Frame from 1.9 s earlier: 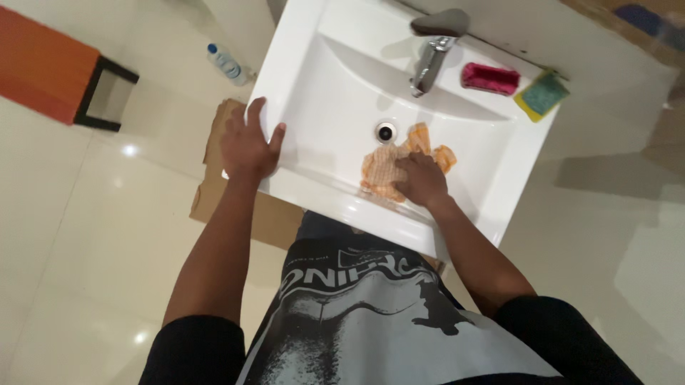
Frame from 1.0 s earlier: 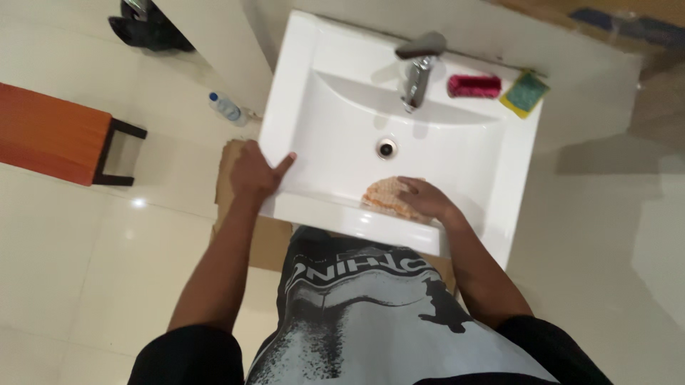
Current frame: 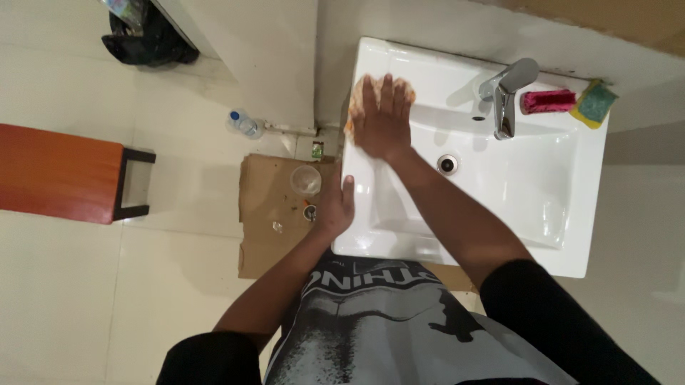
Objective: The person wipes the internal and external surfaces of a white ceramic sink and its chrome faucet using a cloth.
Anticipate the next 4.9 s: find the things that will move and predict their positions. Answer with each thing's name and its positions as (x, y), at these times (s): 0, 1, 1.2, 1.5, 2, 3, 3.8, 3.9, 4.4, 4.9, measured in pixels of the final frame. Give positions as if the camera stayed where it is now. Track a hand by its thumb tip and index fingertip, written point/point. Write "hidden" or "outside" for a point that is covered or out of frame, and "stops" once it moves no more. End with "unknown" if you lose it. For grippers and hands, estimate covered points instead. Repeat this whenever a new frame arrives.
orange and white checked cloth: (377, 103) (375, 80) (373, 92) (368, 148) (363, 221) (572, 261) (573, 184) (573, 205) (573, 251) (579, 208)
left hand: (350, 176)/(345, 158) (366, 183)/(344, 150) (369, 186)/(336, 153) (337, 172)/(317, 148) (371, 158)/(340, 124) (373, 174)/(346, 152) (371, 185)/(338, 174) (371, 186)/(338, 174) (365, 186)/(334, 173) (366, 186)/(329, 171)
right hand: (355, 111)/(368, 77) (347, 92)/(360, 59) (347, 116)/(348, 104) (338, 194)/(338, 177) (331, 267)/(326, 256) (540, 256)/(574, 247) (577, 180)/(586, 171) (572, 202)/(582, 190) (554, 255)/(590, 239) (577, 206)/(590, 196)

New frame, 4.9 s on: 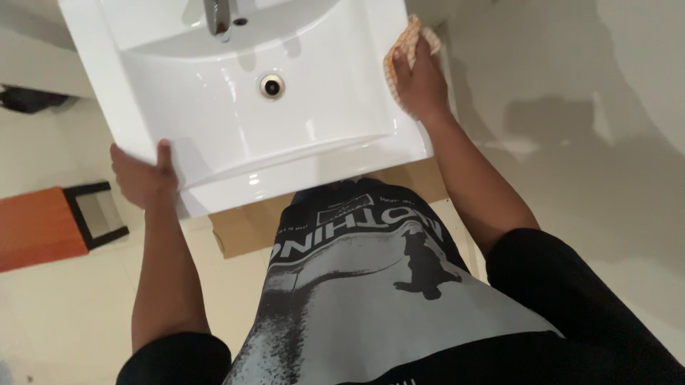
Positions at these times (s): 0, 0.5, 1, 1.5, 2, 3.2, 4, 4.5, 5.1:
orange and white checked cloth: (408, 56) (409, 92) (391, 102) (267, 124) (224, 135) (291, 117) (211, 153) (346, 86) (385, 31)
left hand: (169, 144)/(112, 148) (169, 143)/(126, 155) (141, 139)/(138, 156) (96, 142)/(105, 137) (103, 138)/(98, 131) (109, 139)/(102, 132) (99, 137)/(96, 131) (108, 138)/(104, 135) (119, 137)/(109, 137)
right hand: (396, 55)/(418, 33) (385, 121)/(421, 69) (354, 140)/(373, 100) (217, 162)/(248, 163) (221, 159)/(242, 109) (297, 133)/(306, 119) (209, 161)/(217, 139) (347, 110)/(360, 89) (364, 50)/outside

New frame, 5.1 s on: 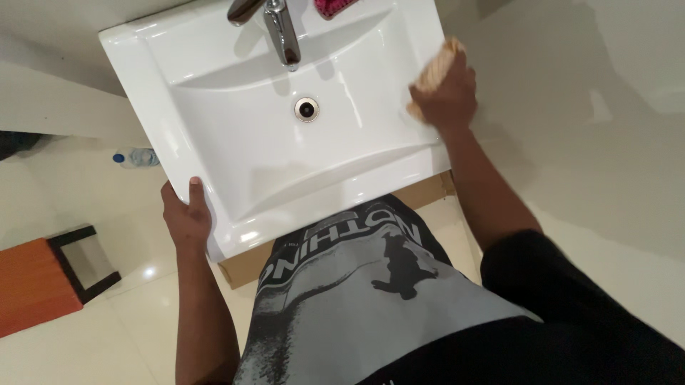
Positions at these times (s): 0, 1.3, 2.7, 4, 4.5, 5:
orange and white checked cloth: (435, 75) (430, 103) (225, 119) (209, 138) (180, 54) (211, 52)
left hand: (195, 178)/(178, 178) (221, 187)/(159, 199) (227, 177)/(187, 190) stops
right hand: (413, 90)/(461, 49) (408, 133)/(432, 80) (232, 141)/(229, 119) (207, 157)/(207, 128) (195, 81)/(176, 39) (217, 83)/(206, 38)

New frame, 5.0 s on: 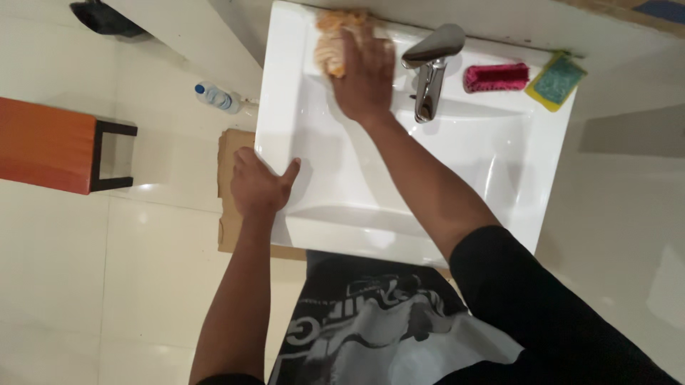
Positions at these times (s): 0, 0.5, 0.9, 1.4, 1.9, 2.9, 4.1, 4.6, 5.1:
orange and white checked cloth: (341, 44) (318, 28) (270, 67) (279, 220) (278, 249) (553, 219) (545, 248) (555, 242) (550, 168)
left hand: (299, 164)/(257, 159) (296, 164)/(254, 152) (282, 163)/(243, 139) (261, 164)/(248, 141) (291, 176)/(246, 131) (298, 182)/(248, 160) (301, 184)/(255, 164) (298, 194)/(249, 177) (301, 199)/(252, 181)
right hand: (329, 73)/(345, 30) (300, 59)/(323, 12) (258, 107)/(255, 70) (262, 248)/(260, 238) (278, 283)/(270, 275) (512, 233)/(562, 230) (533, 246)/(546, 243) (502, 262)/(556, 239) (521, 180)/(577, 154)

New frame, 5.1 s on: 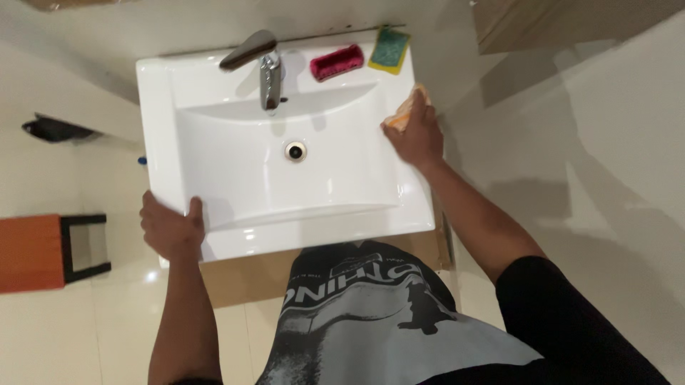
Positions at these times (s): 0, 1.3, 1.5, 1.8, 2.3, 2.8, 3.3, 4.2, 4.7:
orange and white checked cloth: (405, 111) (410, 132) (406, 109) (407, 88) (424, 113) (420, 170) (379, 185) (369, 165) (291, 117)
left hand: (199, 203)/(145, 195) (197, 202)/(147, 192) (197, 203)/(149, 193) (201, 201)/(151, 192) (202, 196)/(154, 191) (188, 193)/(158, 179) (185, 192)/(156, 177) stops
right hand: (386, 129)/(420, 92) (392, 143)/(426, 110) (391, 118)/(422, 88) (393, 93)/(424, 69) (406, 118)/(432, 99) (402, 175)/(439, 158) (351, 198)/(374, 193) (336, 168)/(356, 172) (269, 120)/(279, 107)

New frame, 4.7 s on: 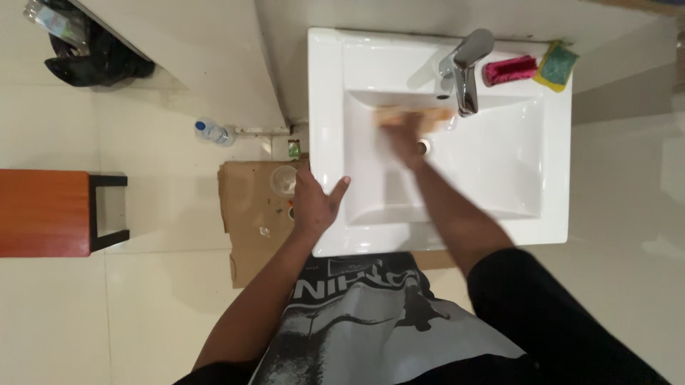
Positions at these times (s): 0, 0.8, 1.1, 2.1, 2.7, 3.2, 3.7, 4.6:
orange and white checked cloth: (411, 118) (360, 198) (424, 204) (435, 221) (539, 207) (537, 135) (534, 104) (542, 184)
left hand: (349, 179)/(309, 157) (343, 180)/(311, 161) (346, 179)/(316, 160) (339, 175)/(306, 156) (336, 177)/(301, 169) (344, 189)/(304, 178) (345, 188)/(306, 177) (344, 175)/(297, 183)
right hand: (389, 116)/(400, 106) (360, 195)/(357, 194) (423, 200)/(434, 199) (419, 243)/(419, 221) (497, 227)/(536, 199) (527, 143)/(558, 127) (527, 111)/(550, 103) (522, 194)/(563, 164)

